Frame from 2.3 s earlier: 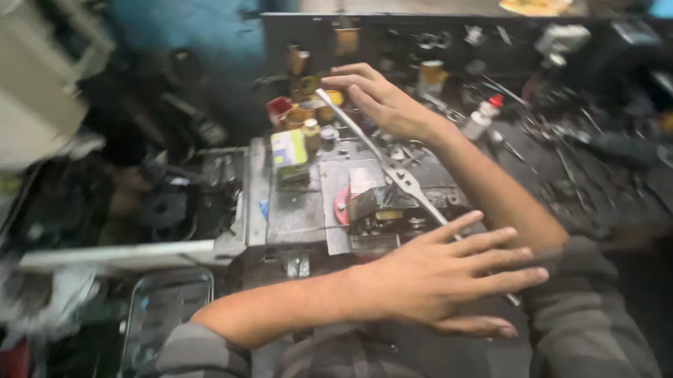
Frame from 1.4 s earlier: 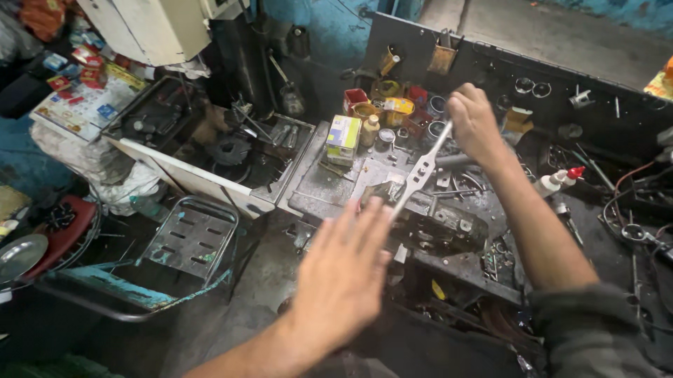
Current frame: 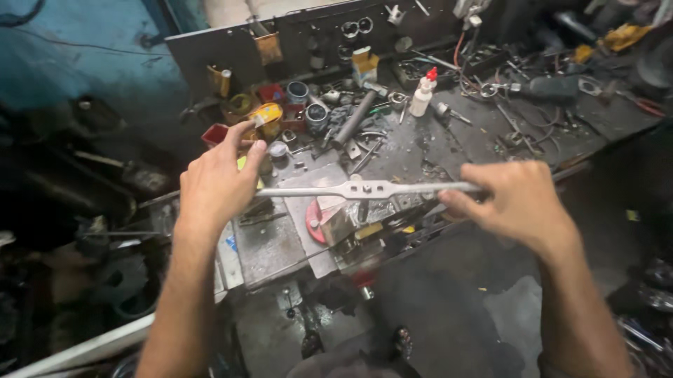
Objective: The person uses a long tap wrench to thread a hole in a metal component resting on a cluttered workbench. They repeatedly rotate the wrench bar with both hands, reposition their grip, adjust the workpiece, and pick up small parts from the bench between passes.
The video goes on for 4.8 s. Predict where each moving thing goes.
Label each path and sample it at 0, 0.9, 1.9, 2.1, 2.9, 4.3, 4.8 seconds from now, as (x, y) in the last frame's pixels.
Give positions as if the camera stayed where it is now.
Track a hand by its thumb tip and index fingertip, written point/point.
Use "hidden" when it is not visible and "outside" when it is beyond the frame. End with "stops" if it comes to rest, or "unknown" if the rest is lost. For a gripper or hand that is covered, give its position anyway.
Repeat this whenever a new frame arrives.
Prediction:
long silver tap wrench: (367, 190) (380, 187) (363, 169) (352, 166) (366, 158) (292, 359) (283, 311)
steel threading tap: (364, 206) (370, 205) hidden hidden hidden (454, 176) (382, 288)
left hand: (262, 143)/(250, 122) (346, 103)/(351, 84) (356, 217)/(344, 193) (358, 221)/(347, 217) (306, 240)/(327, 214) (186, 365)/outside (259, 316)/(300, 306)
right hand: (444, 194)/(472, 192) (417, 298)/(423, 231) (264, 154)/(258, 144) (259, 153)/(259, 129) (440, 264)/(438, 256) (450, 179)/(451, 171) (388, 289)/(387, 265)

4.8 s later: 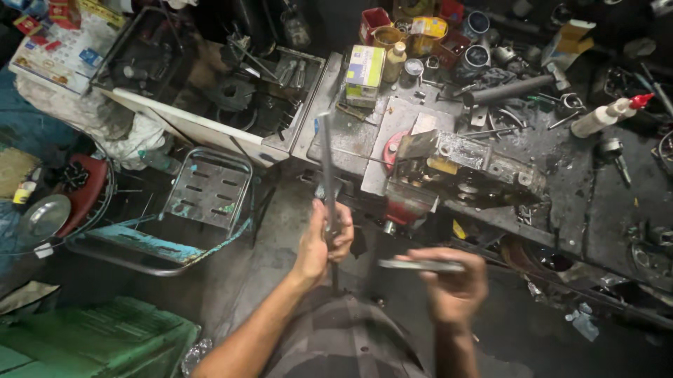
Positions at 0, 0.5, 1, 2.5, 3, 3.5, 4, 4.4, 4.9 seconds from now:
long silver tap wrench: (331, 215) (325, 203) (346, 173) (481, 118) (480, 161) (488, 196) (499, 201) (514, 204) (542, 193)
steel threading tap: (421, 266) (357, 234) (381, 203) (462, 138) (465, 171) (482, 202) (492, 205) (505, 208) (488, 173)
left hand: (314, 204)/(346, 223) (313, 199)/(336, 204) (366, 185)/(366, 163) (434, 99)/(443, 74) (403, 104)/(381, 112) (434, 102)/(419, 104) (493, 94)/(476, 91) (533, 102)/(519, 96) (488, 201)/(514, 191)
right hand: (425, 271)/(442, 253) (357, 245)/(374, 234) (384, 230)/(415, 207) (562, 158)/(579, 159) (548, 209)/(591, 226) (528, 277)/(577, 332) (500, 301)/(515, 367) (495, 305)/(498, 360) (584, 206)/(578, 171)

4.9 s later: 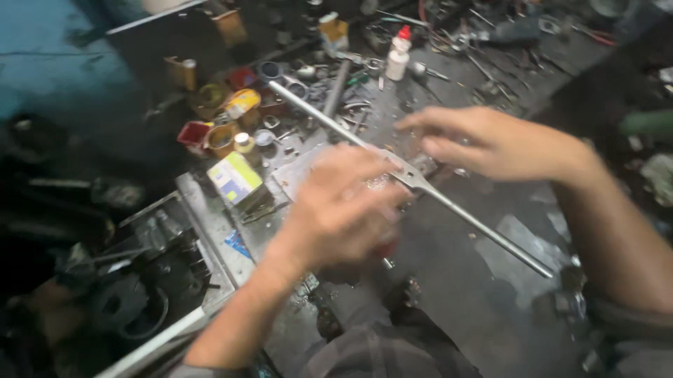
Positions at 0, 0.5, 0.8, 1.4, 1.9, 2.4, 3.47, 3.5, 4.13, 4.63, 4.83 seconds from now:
long silver tap wrench: (408, 174) (325, 156) (270, 150) (268, 176) (279, 175) (291, 169) (334, 165) (334, 164) (350, 171) (357, 165) (343, 158)
steel threading tap: (361, 181) (324, 173) (280, 173) (284, 185) (288, 197) (299, 190) (335, 184) (335, 183) (348, 187) (354, 183) (338, 182)
left hand: (386, 208)/(395, 192) (502, 247)/(474, 213) (438, 217)/(370, 199) (325, 277)/(302, 284) (223, 276)/(201, 284) (187, 254)/(139, 232) (216, 116)/(179, 99) (211, 113)/(176, 98) (251, 97)/(223, 75) unknown
right hand: (430, 150)/(402, 130) (229, 108)/(212, 106) (206, 97)/(211, 104) (219, 89)/(229, 97) (312, 82)/(318, 94) (322, 87)/(331, 87) (435, 158)/(431, 134) (436, 156)/(431, 128) (445, 202)/(417, 175) (423, 235)/(408, 206) (377, 129)/(361, 117)

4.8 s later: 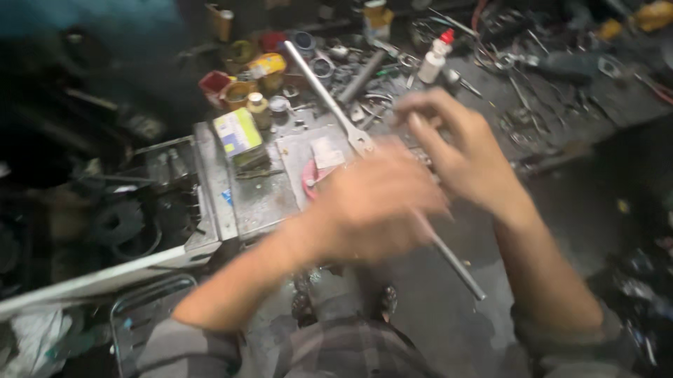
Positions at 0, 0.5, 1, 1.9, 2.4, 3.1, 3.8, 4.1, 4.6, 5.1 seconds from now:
long silver tap wrench: (364, 145) (324, 133) (299, 125) (335, 139) (347, 145) (321, 129) (330, 152) (337, 153) (333, 135) (312, 133)
steel threading tap: (352, 165) (323, 157) (302, 151) (331, 158) (346, 147) (320, 154) (328, 172) (333, 171) (333, 140) (312, 155)
left hand: (419, 214)/(426, 195) (470, 249)/(454, 209) (350, 257)/(339, 205) (234, 10)/outside (378, 32)/(388, 17) (352, 232)/(335, 198) (246, 181)/(201, 166) (228, 41)/(220, 35) (391, 22)/(388, 16) (398, 271)/(356, 254)
right hand: (405, 124)/(393, 109) (270, 44)/(268, 50) (270, 35)/(270, 44) (443, 217)/(442, 208) (354, 242)/(358, 249) (298, 15)/outside (373, 76)/(343, 60) (476, 170)/(482, 135) (398, 280)/(371, 231) (309, 50)/(296, 31)

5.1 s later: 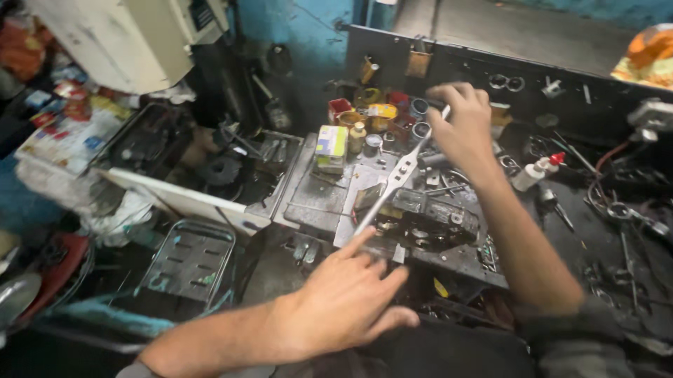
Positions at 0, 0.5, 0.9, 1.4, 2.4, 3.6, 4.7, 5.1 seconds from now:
long silver tap wrench: (403, 170) (396, 181) (406, 192) (402, 192) (409, 197) (394, 187) (416, 185) (408, 182)
steel threading tap: (393, 188) (386, 200) (395, 206) (396, 207) (398, 210) (385, 203) (393, 202) (395, 201)
left hand: (409, 315)/(382, 279) (354, 226)/(353, 182) (362, 55)/(372, 58) (430, 206)/(440, 207) (328, 96)/(344, 100) (359, 235)/(351, 208) (403, 268)/(412, 269) (351, 251)/(372, 215)
right hand: (436, 117)/(434, 100) (413, 133)/(398, 117) (471, 294)/(470, 218) (481, 241)/(496, 226) (523, 259)/(513, 219) (417, 144)/(407, 122) (505, 163)/(518, 154) (433, 117)/(412, 101)

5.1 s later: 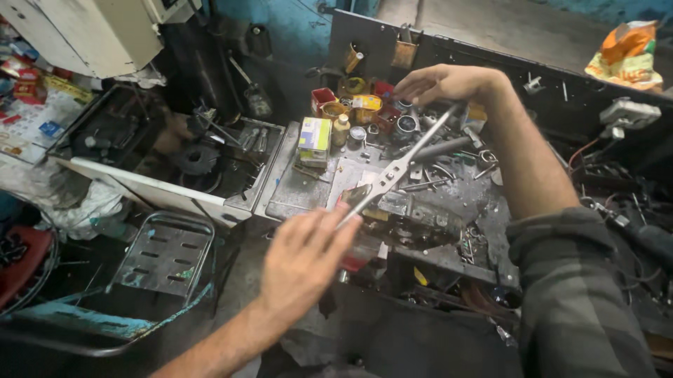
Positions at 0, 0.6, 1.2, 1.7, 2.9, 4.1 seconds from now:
long silver tap wrench: (391, 175) (398, 196) (398, 182) (392, 177) (398, 189) (401, 195)
steel threading tap: (379, 195) (389, 207) (386, 196) (384, 188) hidden (390, 207)
left hand: (333, 249)/(356, 213) (379, 41)/(391, 57) (389, 287)/(397, 279) (363, 252)/(377, 222) (430, 189)/(448, 185) (334, 61)/(348, 62)
right hand: (417, 107)/(396, 90) (488, 323)/(483, 327) (484, 165)/(494, 173) (397, 128)/(384, 117) (409, 280)/(433, 266) (485, 262)/(492, 228)

